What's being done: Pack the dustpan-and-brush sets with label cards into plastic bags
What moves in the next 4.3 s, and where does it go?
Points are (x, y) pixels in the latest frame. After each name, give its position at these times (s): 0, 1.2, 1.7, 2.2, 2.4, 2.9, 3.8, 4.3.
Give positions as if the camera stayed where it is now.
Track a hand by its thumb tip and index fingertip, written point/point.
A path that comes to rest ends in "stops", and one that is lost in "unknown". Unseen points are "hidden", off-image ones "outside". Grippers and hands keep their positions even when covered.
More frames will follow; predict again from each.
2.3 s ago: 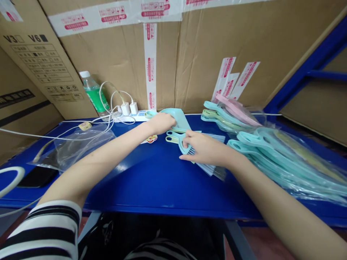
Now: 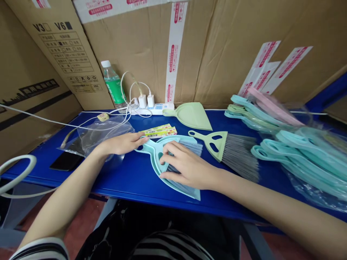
light blue dustpan: (176, 165) (176, 166) (176, 167) (176, 167) (176, 167) (177, 166) (173, 165) (175, 155)
light blue hand brush: (171, 157) (170, 161) (170, 162) (170, 162) (170, 162) (172, 162) (171, 159) (175, 149)
yellow-green label card: (159, 131) (159, 131) (159, 131) (159, 131) (159, 131) (158, 132) (158, 129) (176, 151)
left hand: (150, 139)/(147, 140) (157, 148)/(148, 153) (157, 149)/(149, 154) (156, 151)/(149, 154) (153, 148)/(148, 152) (147, 139)/(151, 136) (142, 130)/(148, 129) (157, 150)/(166, 155)
right hand: (159, 177)/(163, 169) (161, 183)/(153, 152) (160, 184)/(152, 154) (160, 183)/(153, 154) (160, 186)/(153, 154) (180, 144)/(170, 136) (196, 149)/(186, 138) (199, 150)/(190, 131)

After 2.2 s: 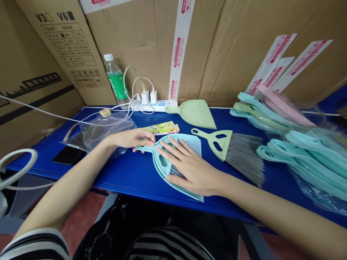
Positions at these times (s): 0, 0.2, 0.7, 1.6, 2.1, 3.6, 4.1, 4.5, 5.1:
light blue dustpan: (178, 165) (178, 164) (178, 163) (175, 162) (177, 152) stops
light blue hand brush: (172, 160) (172, 159) (174, 160) (173, 156) (177, 147) stops
yellow-green label card: (162, 129) (162, 129) (160, 128) (161, 125) (178, 148) (175, 150) (175, 157) stops
left hand: (158, 147)/(151, 150) (155, 145)/(149, 149) (149, 135)/(153, 133) (144, 126)/(150, 125) (158, 147)/(168, 152) (165, 147)/(170, 146) (163, 151)/(168, 150) (164, 150)/(168, 151) (119, 128)/(117, 128)
right hand: (161, 180)/(154, 151) (161, 182)/(154, 151) (183, 141)/(173, 133) (199, 146)/(188, 136) (202, 148)/(193, 128) (194, 150)/(177, 138) (196, 165)/(180, 154) (190, 157)/(178, 149) (199, 145)/(191, 143)

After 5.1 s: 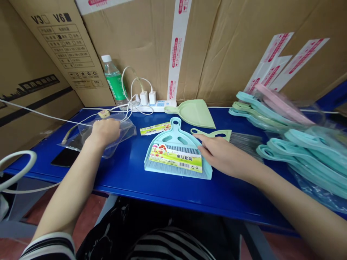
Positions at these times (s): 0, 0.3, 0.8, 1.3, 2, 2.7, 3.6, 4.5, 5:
light blue dustpan: (177, 152) (179, 150) (184, 158) (191, 160) (187, 165) (180, 165) (177, 162) (166, 156) (162, 158)
light blue hand brush: (177, 147) (178, 146) (181, 152) (187, 154) (183, 160) (175, 159) (173, 156) (162, 150) (159, 152)
yellow-green label card: (176, 158) (179, 157) (191, 164) (198, 163) (196, 172) (184, 171) (183, 167) (170, 160) (164, 162)
clear plastic bag: (107, 136) (108, 136) (119, 140) (131, 147) (135, 143) (139, 146) (139, 146) (139, 147) (143, 153)
left hand: (118, 129)/(116, 129) (118, 131)/(117, 131) (130, 130)/(132, 131) (148, 136)/(153, 131) (150, 132)/(155, 127) (158, 137)/(160, 132) (130, 128)/(137, 130) (136, 132)/(139, 135) (135, 130)/(142, 129)
right hand: (199, 145)/(191, 144) (200, 141)/(189, 144) (198, 135)/(186, 140) (199, 131)/(186, 137) (197, 134)/(186, 137) (192, 136)/(181, 137) (198, 135)/(186, 140) (187, 135)/(176, 133) (185, 135)/(175, 133)

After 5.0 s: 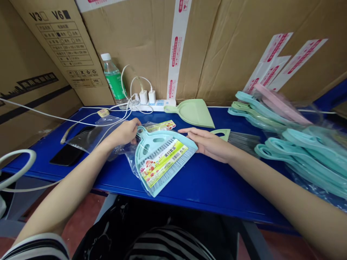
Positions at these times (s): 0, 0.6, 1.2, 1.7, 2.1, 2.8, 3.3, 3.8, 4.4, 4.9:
light blue dustpan: (162, 157) (160, 157) (159, 156) (156, 155) (156, 151) (159, 149) (159, 151) (162, 150) (160, 148) (159, 149)
light blue hand brush: (158, 151) (157, 151) (156, 151) (154, 149) (153, 146) (156, 145) stops
yellow-green label card: (163, 161) (160, 163) (158, 162) (155, 159) (156, 156) (162, 155) (160, 157) (161, 157) (158, 154) (156, 156)
clear plastic bag: (142, 152) (146, 156) (148, 157) (151, 163) (157, 159) (161, 163) (162, 166) (165, 165) (163, 164) (160, 163)
left hand: (135, 129)/(141, 129) (137, 130)/(144, 128) (136, 128)/(143, 125) (135, 129)/(143, 128) (133, 125)/(139, 126) (132, 125)/(137, 130) (141, 123)/(141, 121) (149, 128)/(154, 125) (154, 130)/(158, 125) (152, 128)/(155, 121)
right hand: (184, 134)/(175, 132) (182, 147)/(171, 138) (181, 150)/(169, 144) (180, 149)/(169, 138) (186, 149)/(172, 140) (192, 152)/(178, 136) (198, 150)/(182, 145) (187, 147)/(181, 142) (188, 161)/(175, 140) (184, 168)/(172, 148)

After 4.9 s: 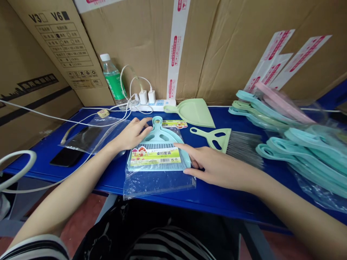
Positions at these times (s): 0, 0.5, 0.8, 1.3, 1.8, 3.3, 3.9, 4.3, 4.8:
light blue dustpan: (159, 149) (162, 147) (164, 146) (165, 145) stops
light blue hand brush: (158, 145) (162, 142) (165, 142) (165, 141) stops
yellow-green label card: (156, 156) (158, 152) (161, 152) (164, 151) (166, 151) stops
clear plastic bag: (159, 164) (161, 157) (163, 157) (166, 158) stops
left hand: (152, 128)/(154, 121) (158, 135)/(162, 123) (162, 141)/(167, 131) (159, 166)/(167, 164) (159, 163)/(167, 168) (147, 162)/(150, 165) (143, 163)/(147, 166) stops
right hand: (184, 169)/(172, 148) (185, 167)/(191, 167) (188, 167)/(193, 166) (191, 163)/(197, 164) (193, 162)/(195, 162) (184, 156)/(180, 163) (191, 157)/(185, 162) (188, 159)/(185, 162) (186, 158)/(186, 164)

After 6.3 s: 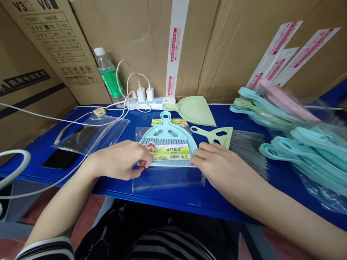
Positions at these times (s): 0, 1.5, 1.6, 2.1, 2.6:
left hand: (139, 168)/(142, 174) (153, 124)/(153, 127) (157, 123)/(155, 129) (154, 125)/(152, 131) (159, 125)/(156, 131)
right hand: (198, 161)/(196, 170) (208, 163)/(188, 164) (208, 164)/(188, 164) (207, 164)/(189, 160) (193, 133)/(184, 128)

